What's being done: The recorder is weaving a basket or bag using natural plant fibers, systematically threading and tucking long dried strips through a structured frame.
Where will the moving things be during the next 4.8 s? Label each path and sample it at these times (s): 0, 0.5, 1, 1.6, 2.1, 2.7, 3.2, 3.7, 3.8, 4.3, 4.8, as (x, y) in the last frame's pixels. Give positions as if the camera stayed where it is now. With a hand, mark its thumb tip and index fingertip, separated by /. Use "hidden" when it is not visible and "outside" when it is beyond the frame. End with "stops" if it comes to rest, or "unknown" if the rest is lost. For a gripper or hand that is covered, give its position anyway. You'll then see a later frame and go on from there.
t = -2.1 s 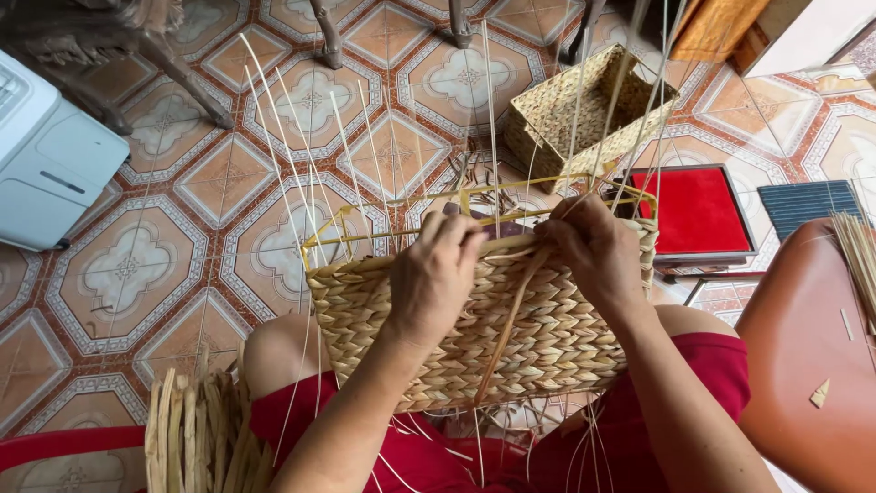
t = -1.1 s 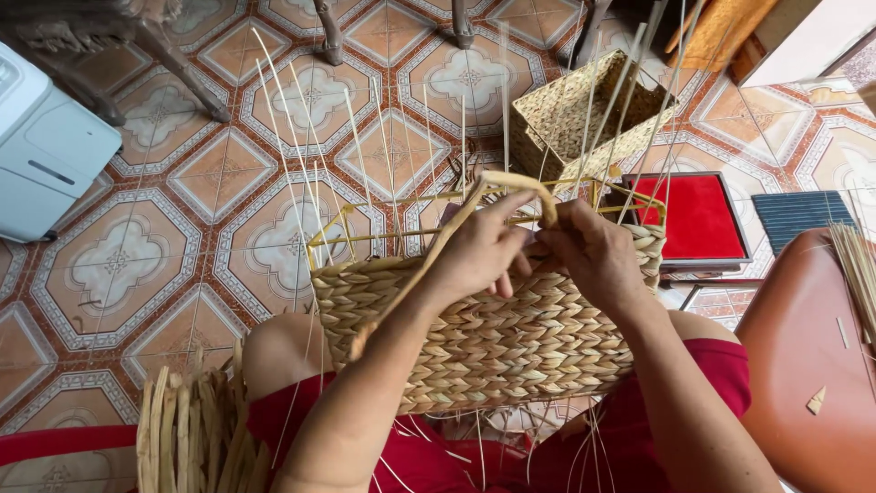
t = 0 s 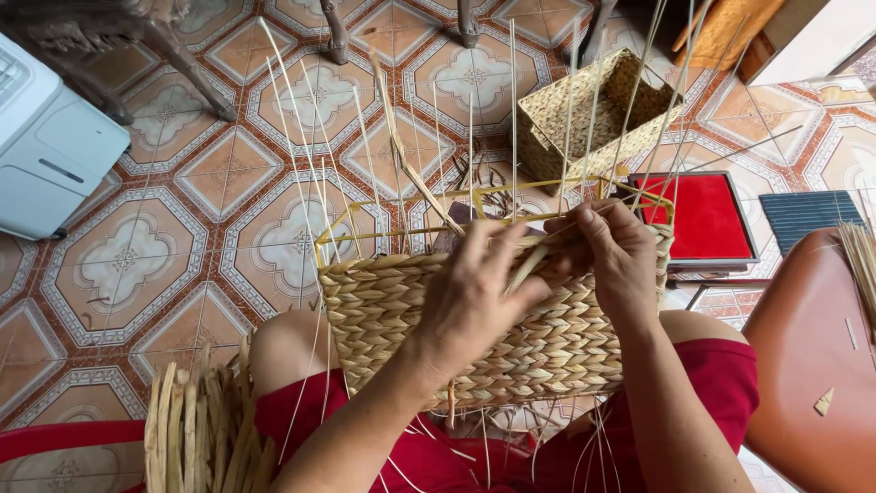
tan dried fiber strip: (411, 167) (394, 231) (534, 203) (498, 314) (527, 243) (406, 213) (466, 242) (488, 231) (459, 268) (530, 251) (580, 279)
pale dried fiber strip: (527, 264) (517, 251) (463, 309) (390, 274) (391, 293) (469, 258) (442, 364) (435, 367) (437, 367) (445, 360) (449, 311)
left hand: (518, 266)/(505, 233) (494, 256)/(490, 249) (482, 222)/(500, 202) (496, 248)/(489, 238) (507, 261)/(506, 240) (495, 275)/(478, 248) (494, 239)/(487, 230) (487, 239)/(483, 242) (485, 239)/(486, 240) (492, 230)/(487, 230) (482, 241)/(474, 244)
right hand: (589, 210)/(573, 217) (595, 235)/(573, 224) (548, 232)/(546, 228) (536, 239)/(525, 232) (562, 220)/(547, 223) (516, 229)/(522, 222) (516, 252)/(510, 224) (511, 224)/(521, 200) (510, 227)/(515, 212) (510, 234)/(514, 222) (529, 235)/(528, 224)

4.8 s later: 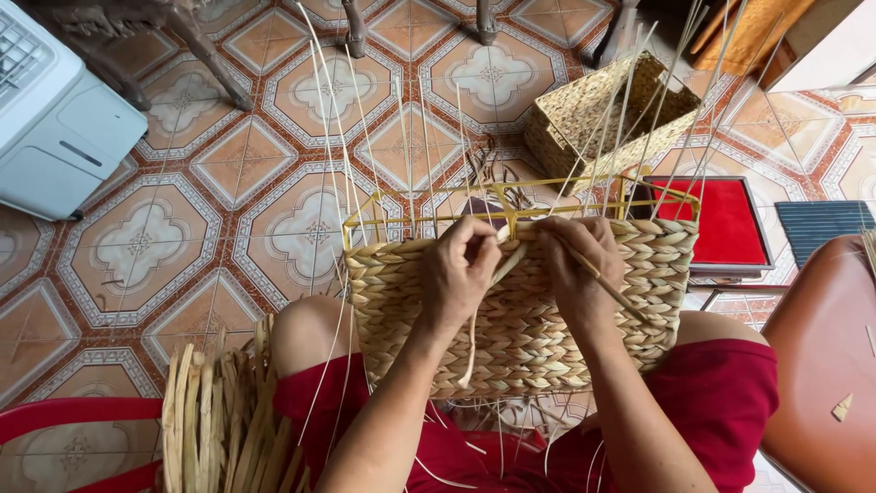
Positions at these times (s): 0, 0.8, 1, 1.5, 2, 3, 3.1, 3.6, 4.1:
tan dried fiber strip: (597, 279) (485, 224) (484, 248) (483, 261) (421, 259) (444, 259) (446, 264) (500, 247) (566, 159)
pale dried fiber strip: (475, 312) (475, 312) (475, 312) (475, 312) (475, 312) (475, 312) (475, 312) (501, 248) (494, 232)
left hand: (500, 238)/(491, 240) (471, 232)/(468, 238) (467, 248)/(461, 245) (474, 271)/(470, 257) (375, 267)/(392, 263) (375, 308)/(406, 305) (449, 320)/(459, 275) (472, 251)/(478, 253) (517, 235)/(519, 223)
right hand: (547, 234)/(547, 222) (634, 250)/(630, 236) (633, 251)/(622, 240) (602, 238)/(592, 222) (565, 208)/(567, 204) (585, 201)/(590, 197) (612, 195)/(608, 195) (531, 251)/(525, 228) (541, 227)/(533, 215)

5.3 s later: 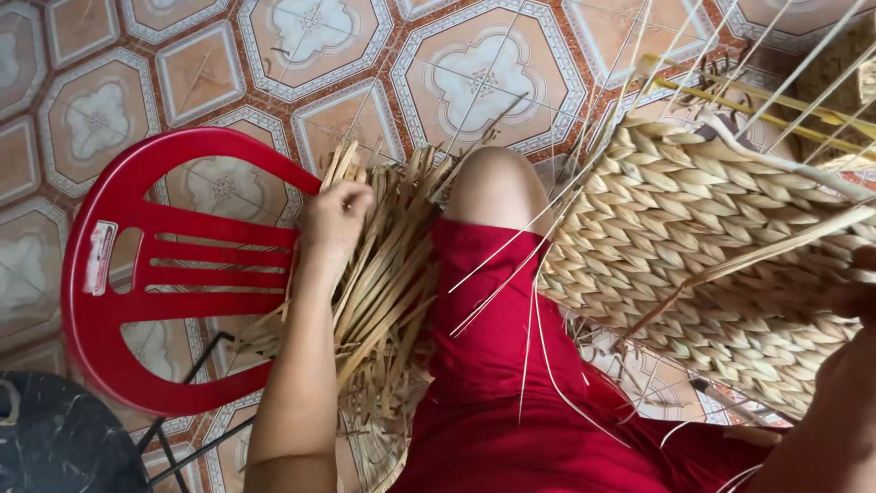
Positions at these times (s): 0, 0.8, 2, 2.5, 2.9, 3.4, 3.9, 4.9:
partly woven basket on yellow wire frame: (719, 260) (730, 261) (811, 302) (824, 300) (811, 295) (813, 298) (825, 301) (813, 301)
tan dried fiber strip: (732, 264) (745, 260) (763, 266) (763, 266) (763, 266) (787, 280) (595, 224) hidden
pale dried fiber strip: (773, 162) (773, 162) (773, 162) (749, 138) (725, 122) hidden hidden (645, 93)
long flat dried fiber strip: hidden hidden (658, 242) (639, 165) (622, 168) (586, 197) (803, 190) (738, 218)
left hand: (373, 199)/(372, 193) (385, 221)/(389, 211) (541, 210)/(568, 173) (855, 215)/(870, 198) (856, 217)/(866, 191) (844, 240)/(849, 190) (776, 191)/(767, 194) (768, 173)/(754, 157)
right hand: (872, 292)/(855, 287) (874, 305)/(866, 295) (799, 317)/(808, 313) outside outside outside outside (840, 197)/(841, 177)

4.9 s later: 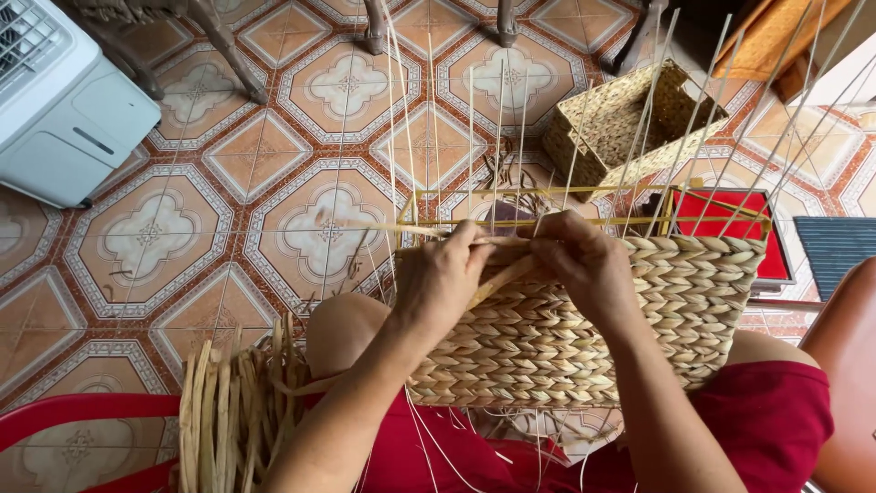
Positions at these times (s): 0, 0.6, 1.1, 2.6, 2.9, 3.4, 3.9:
pale dried fiber strip: (390, 227) hidden hidden hidden hidden (480, 171) hidden
long flat dried fiber strip: (493, 283) (388, 309) (349, 228) (371, 277) (347, 280) (324, 289) (352, 316)
left hand: (491, 247)/(479, 239) (491, 275)/(509, 242) (493, 248)/(479, 230) (494, 262)/(479, 257) (478, 258)/(475, 248) (471, 221)/(491, 199) (489, 262)/(483, 236)
right hand: (537, 244)/(529, 232) (556, 228)/(548, 228) (513, 250)/(512, 232) (535, 216)/(531, 219) (562, 227)/(543, 230) (509, 235)/(509, 225) (500, 243)/(496, 232)

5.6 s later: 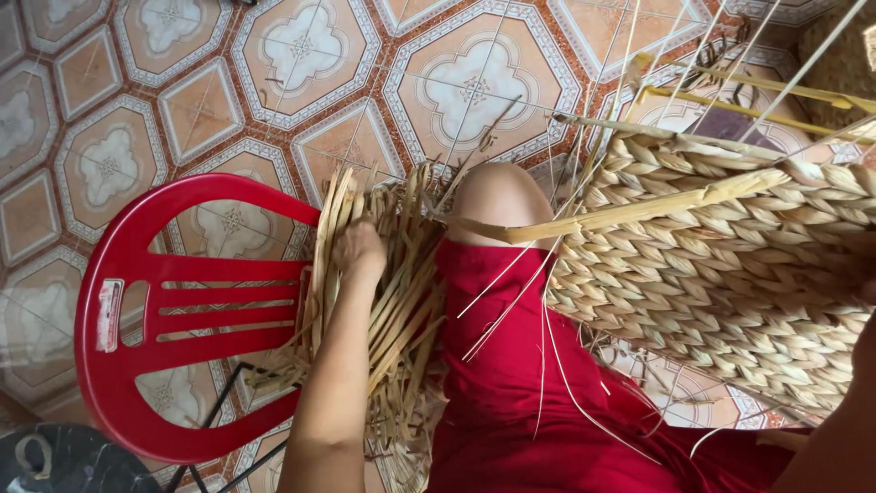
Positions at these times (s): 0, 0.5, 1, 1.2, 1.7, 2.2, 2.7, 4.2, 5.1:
partly woven basket on yellow wire frame: hidden hidden (856, 306) outside (873, 300) outside outside (875, 302) outside
pale dried fiber strip: (664, 134) (664, 134) (664, 134) (595, 120) (584, 124) (590, 118) hidden hidden hidden
long flat dried fiber strip: hidden hidden (729, 221) (560, 205) (551, 179) (558, 192) (696, 149) (688, 153) (564, 196)
long golden dried fiber strip: hidden (360, 253) (388, 226) (451, 231) (445, 206) (458, 217) (658, 170) (557, 258) (502, 226)
left hand: (369, 236)/(369, 238) (376, 175)/(388, 166) (652, 121)/(682, 100) (791, 195)/(810, 161) (773, 176)/(775, 150) (733, 211)/(775, 137) (684, 169)/(688, 152) (686, 165)/(669, 129) (666, 147)/(661, 169)

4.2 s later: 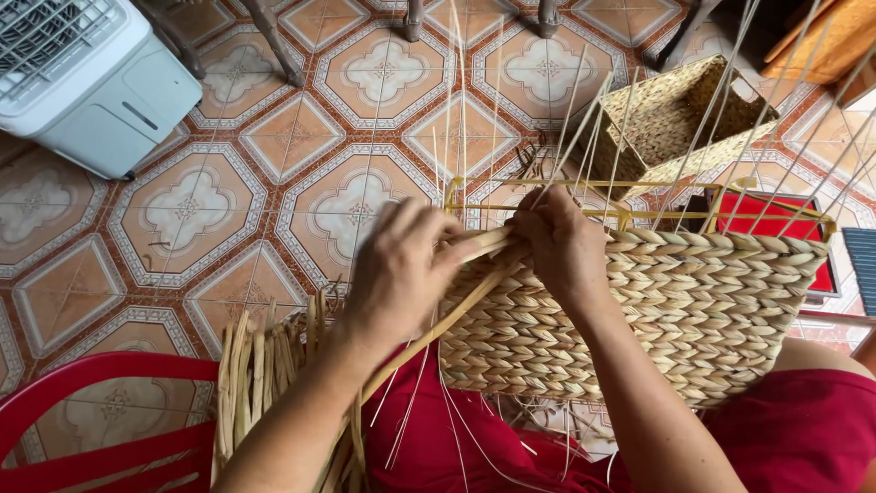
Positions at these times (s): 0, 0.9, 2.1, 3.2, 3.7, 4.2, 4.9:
long flat dried fiber strip: (472, 245) (395, 298) (385, 395) (447, 243) (338, 291) (365, 176) (402, 302)
long golden dried fiber strip: (418, 345) (357, 335) (257, 237) (323, 383) (302, 321) (363, 295) (335, 349)
left hand: (475, 253)/(453, 232) (451, 247)/(462, 259) (489, 251)/(489, 219) (433, 249)/(435, 238) (450, 222)/(449, 233) (382, 193)/(372, 183) (465, 249)/(478, 233)
right hand: (523, 215)/(526, 211) (493, 249)/(490, 229) (492, 227)/(488, 224) (485, 242)/(480, 219) (472, 235)/(473, 227) (479, 228)/(486, 218) (475, 222)/(473, 214)

